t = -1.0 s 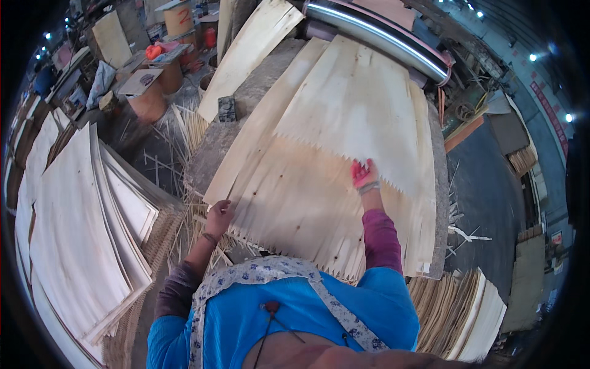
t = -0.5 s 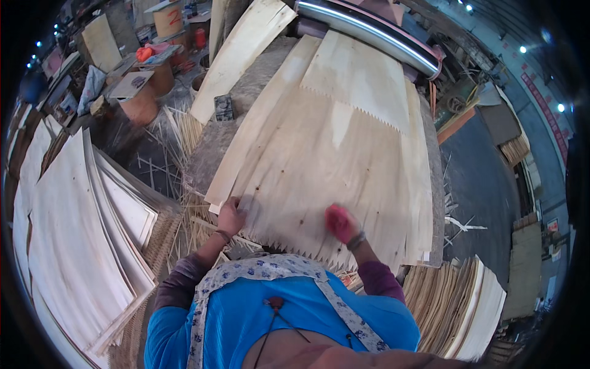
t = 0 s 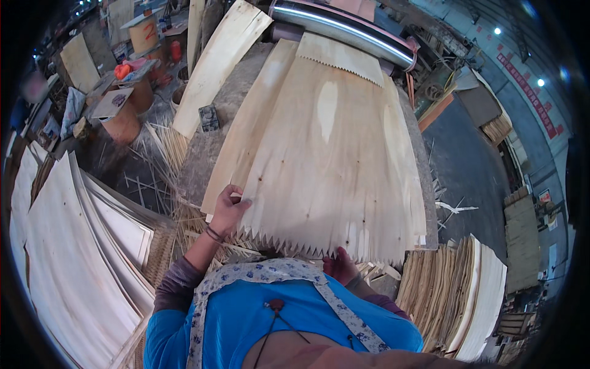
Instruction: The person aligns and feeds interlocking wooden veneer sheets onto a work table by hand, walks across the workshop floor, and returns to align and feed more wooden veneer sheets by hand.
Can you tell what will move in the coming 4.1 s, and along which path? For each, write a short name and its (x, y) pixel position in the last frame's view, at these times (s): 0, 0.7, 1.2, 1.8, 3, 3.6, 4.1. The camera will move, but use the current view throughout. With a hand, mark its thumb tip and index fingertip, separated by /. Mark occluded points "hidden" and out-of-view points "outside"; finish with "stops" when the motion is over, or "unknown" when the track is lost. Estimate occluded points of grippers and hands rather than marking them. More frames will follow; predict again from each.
serrated veneer sheet with light patch: (324, 152) (339, 100) (346, 68) (346, 68) hidden hidden hidden
serrated wooden veneer sheet: hidden (309, 196) (313, 166) (314, 148) (334, 77) (334, 77) hidden
serrated wooden veneer sheet: hidden hidden hidden hidden (314, 173) (319, 155) (317, 110)
left hand: (249, 203)/(243, 193) (233, 221)/(223, 205) (229, 214)/(223, 196) (229, 199)/(225, 178) (234, 213)/(226, 199) (234, 203)/(235, 193) (226, 216)/(225, 210)
right hand: (340, 249)/(326, 252) (355, 151)/(351, 153) (332, 202)/(322, 200) (336, 243)/(326, 248) (327, 208)/(315, 208) (336, 243)/(322, 251) (346, 178)/(344, 186)

